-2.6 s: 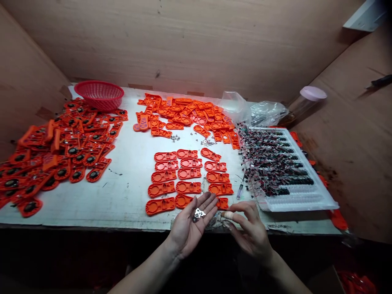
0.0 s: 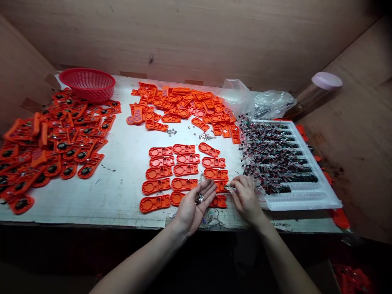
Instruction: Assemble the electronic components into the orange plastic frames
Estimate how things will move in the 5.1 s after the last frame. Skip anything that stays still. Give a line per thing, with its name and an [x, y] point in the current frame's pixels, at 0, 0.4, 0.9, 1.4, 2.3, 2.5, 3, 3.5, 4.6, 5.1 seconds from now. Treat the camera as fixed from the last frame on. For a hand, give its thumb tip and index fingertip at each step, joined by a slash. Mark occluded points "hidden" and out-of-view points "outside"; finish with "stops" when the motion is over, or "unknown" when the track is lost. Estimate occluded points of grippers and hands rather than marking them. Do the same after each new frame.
handful of small metal contacts: [200, 198] [200, 197] [200, 197] [202, 198] [194, 201] [195, 206] [201, 213] [204, 212] hidden hidden
left hand: [201, 185]/[211, 182] [201, 183]/[210, 179] [201, 184]/[211, 179] [202, 184]/[210, 179] [192, 186]/[205, 178] [188, 185]/[207, 177] [198, 188]/[216, 186] [208, 196]/[206, 206] [215, 190]/[215, 199] [211, 189]/[212, 200]
right hand: [232, 188]/[228, 188] [228, 189]/[224, 189] [228, 193]/[223, 192] [222, 189]/[218, 193] [218, 203]/[214, 189] [220, 204]/[215, 192] [211, 202]/[207, 203] [216, 201]/[214, 200] [225, 202]/[223, 194] [222, 205]/[219, 204]

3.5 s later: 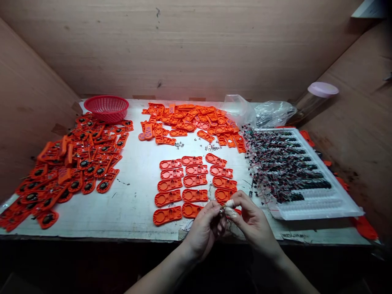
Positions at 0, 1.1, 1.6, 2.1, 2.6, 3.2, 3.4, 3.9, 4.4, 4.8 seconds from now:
handful of small metal contacts: [218, 222] hidden hidden hidden hidden [212, 192] [211, 192] stops
left hand: [221, 206]/[219, 216] [226, 200]/[227, 209] [223, 198]/[224, 210] [226, 199]/[227, 207] [227, 201]/[226, 209] [216, 177]/[221, 178] [216, 179]/[222, 179] [211, 179]/[219, 179] stops
right hand: [229, 210]/[226, 209] [238, 211]/[234, 203] [235, 215]/[232, 213] [237, 211]/[244, 203] [235, 212]/[235, 203] [234, 184]/[230, 180] [234, 185]/[229, 181] [233, 185]/[229, 185] [231, 184]/[226, 187] [232, 190]/[226, 183]

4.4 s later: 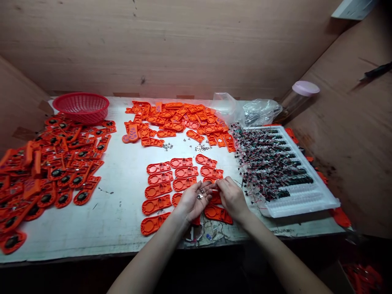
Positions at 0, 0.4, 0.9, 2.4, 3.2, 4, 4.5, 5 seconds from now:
handful of small metal contacts: [200, 195] [199, 196] [197, 198] [201, 191] [200, 177] [197, 192] [192, 179] [187, 168]
left hand: [201, 183]/[209, 182] [201, 183]/[209, 182] [199, 184]/[210, 180] [205, 180]/[212, 180] [200, 169]/[205, 164] [198, 174]/[211, 170] [206, 182]/[210, 179] [188, 160]/[196, 155]
right hand: [221, 187]/[216, 190] [222, 193]/[216, 186] [225, 195]/[220, 180] [225, 181]/[222, 184] [217, 175]/[215, 179] [211, 186]/[208, 185] [214, 186]/[214, 189] [215, 162]/[214, 164]

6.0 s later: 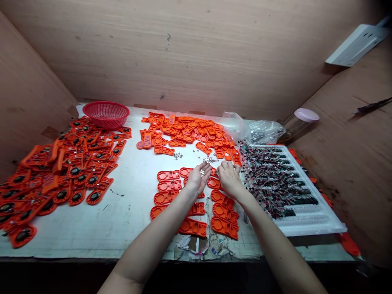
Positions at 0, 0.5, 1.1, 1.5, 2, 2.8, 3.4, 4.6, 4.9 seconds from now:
handful of small metal contacts: [202, 172] [203, 173] [202, 172] [200, 172] [183, 221] [183, 225] [173, 250] stops
left hand: [203, 165]/[207, 161] [204, 166]/[208, 161] [203, 165]/[207, 161] [199, 165]/[205, 160] [178, 194]/[197, 188] [180, 198]/[195, 194] [171, 226]/[183, 218] stops
right hand: [222, 172]/[219, 173] [220, 173]/[219, 175] [217, 174]/[216, 178] [224, 180]/[219, 177] [198, 213]/[196, 210] [196, 207]/[191, 195] [202, 234]/[201, 226] [200, 234]/[194, 234] [196, 236]/[192, 234]

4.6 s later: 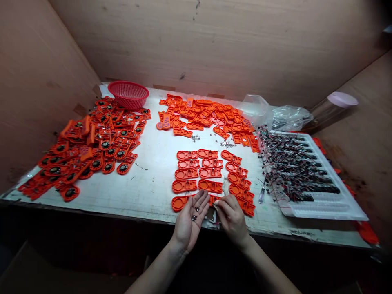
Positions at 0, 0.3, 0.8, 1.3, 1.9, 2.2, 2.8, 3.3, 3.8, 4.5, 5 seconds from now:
handful of small metal contacts: [195, 216] [194, 217] [195, 217] [196, 218] [200, 223] [202, 226] [195, 199] [195, 199] [195, 198] [197, 199] hidden
left hand: [191, 198]/[203, 191] [192, 199]/[203, 193] [193, 198]/[204, 191] [193, 199]/[204, 192] [196, 198]/[210, 194] [200, 198]/[218, 198] [189, 180]/[202, 176] [190, 180]/[202, 176] [191, 180]/[202, 176] stops
right hand: [218, 206]/[212, 206] [214, 207]/[211, 205] [219, 207]/[214, 206] [222, 221]/[215, 208] [222, 219]/[214, 211] [215, 216]/[208, 207] [217, 186]/[217, 179] [218, 188]/[216, 186] [222, 191]/[218, 186] [217, 190]/[215, 189] [216, 190]/[213, 189]

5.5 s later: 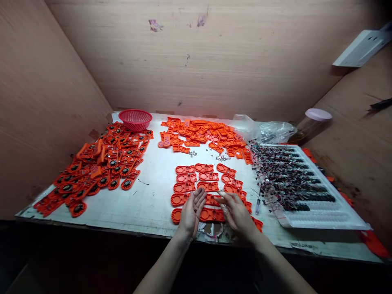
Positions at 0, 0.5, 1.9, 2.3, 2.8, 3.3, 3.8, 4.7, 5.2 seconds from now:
left hand: [192, 193]/[201, 189] [192, 193]/[201, 188] [211, 198]/[210, 199] [198, 190]/[201, 190] [193, 178]/[210, 176] [194, 180]/[213, 179] [212, 196]/[213, 198] [211, 197]/[212, 199] [210, 200]/[210, 190]
right hand: [222, 208]/[215, 194] [218, 217]/[205, 204] [219, 198]/[217, 192] unknown

